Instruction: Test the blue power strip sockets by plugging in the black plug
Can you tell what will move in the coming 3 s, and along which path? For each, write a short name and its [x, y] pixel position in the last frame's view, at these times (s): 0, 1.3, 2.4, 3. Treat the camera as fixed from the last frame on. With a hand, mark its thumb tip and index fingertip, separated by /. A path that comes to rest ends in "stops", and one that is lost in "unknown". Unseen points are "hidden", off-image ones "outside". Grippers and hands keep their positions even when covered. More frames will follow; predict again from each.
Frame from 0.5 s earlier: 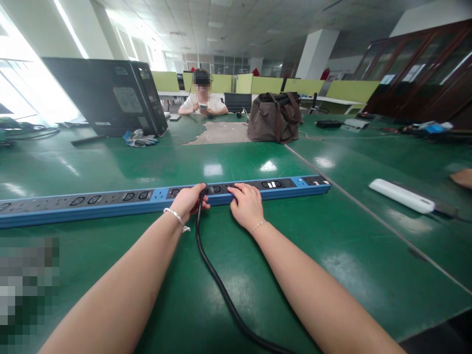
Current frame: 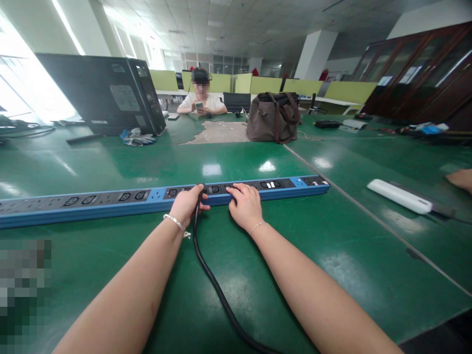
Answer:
black plug with power cord: [201, 191] [139, 183] [156, 192] [157, 192]
left hand: [203, 186]/[207, 197] [132, 180]/[137, 191] [154, 191]/[152, 203] [154, 190]/[153, 202]

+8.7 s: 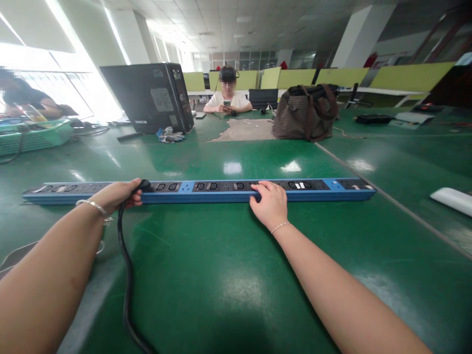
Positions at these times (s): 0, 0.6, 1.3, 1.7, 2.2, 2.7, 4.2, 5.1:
black plug with power cord: [145, 185] [180, 179] [183, 183] [185, 184] [186, 185] hidden [185, 183] [179, 180]
left hand: [135, 177]/[133, 187] [174, 177]/[175, 186] unknown
right hand: [253, 196]/[251, 188] [255, 196]/[251, 188] [256, 197]/[251, 188] [256, 196]/[250, 188] [256, 197]/[251, 188] [256, 197]/[251, 188] [176, 186]/[170, 198] [169, 184]/[165, 198]

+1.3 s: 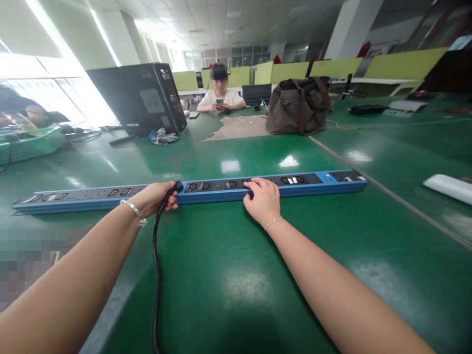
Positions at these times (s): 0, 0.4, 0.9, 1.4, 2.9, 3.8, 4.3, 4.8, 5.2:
black plug with power cord: [176, 184] [178, 186] [179, 187] hidden [179, 184] [171, 181] [216, 179] stops
right hand: [250, 194]/[245, 186] [250, 194]/[244, 186] [250, 194]/[245, 185] [250, 195]/[245, 185] [170, 187]/[164, 200] [161, 186]/[158, 200] [219, 177]/[212, 186] [221, 178]/[215, 185] [222, 177]/[215, 183]

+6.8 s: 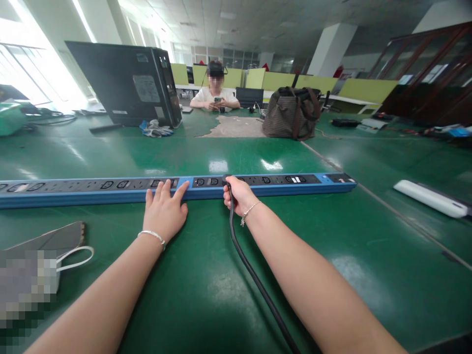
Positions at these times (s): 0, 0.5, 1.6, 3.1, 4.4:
black plug with power cord: [227, 181] [227, 180] [227, 180] [293, 173] [280, 179]
left hand: [186, 203]/[186, 182] [191, 200]/[192, 181] [193, 197]/[193, 181] [194, 197]/[196, 180] [194, 197]/[197, 180]
right hand: [227, 180]/[225, 188] [227, 180]/[224, 191] [226, 180]/[223, 191] [298, 171]/[303, 179] [284, 177]/[285, 186]

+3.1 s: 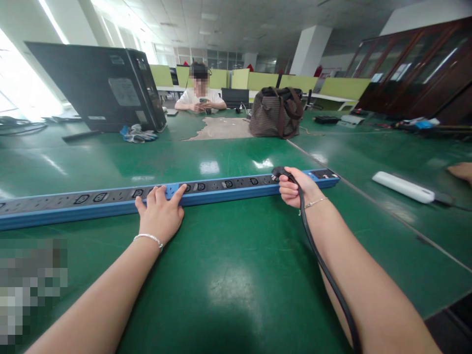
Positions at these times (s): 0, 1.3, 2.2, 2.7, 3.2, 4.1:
black plug with power cord: [278, 172] [266, 179] [267, 179] [266, 179] [267, 179] [314, 171]
left hand: [180, 204]/[182, 186] [181, 204]/[183, 186] [181, 206]/[185, 188] [187, 208]/[195, 190] stops
right hand: [284, 170]/[288, 178] [270, 177]/[272, 186] [270, 177]/[271, 184] [269, 176]/[269, 184] [270, 176]/[270, 185] [318, 171]/[320, 177]

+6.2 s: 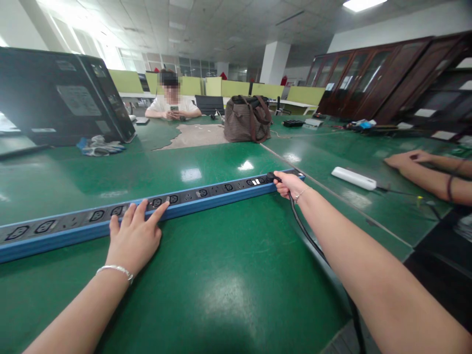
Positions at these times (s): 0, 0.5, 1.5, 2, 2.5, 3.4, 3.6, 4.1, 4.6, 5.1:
black plug with power cord: [271, 176] [272, 177] [280, 174] [280, 175] [280, 175] [281, 174] [281, 175] [281, 175] [283, 166] [271, 174]
right hand: [275, 174]/[276, 181] [277, 173]/[278, 182] [284, 172]/[287, 177] [284, 172]/[287, 179] [284, 172]/[287, 179] [284, 172]/[284, 178] [284, 172]/[285, 178] [284, 173]/[284, 178] [290, 164]/[289, 170] [276, 170]/[276, 178]

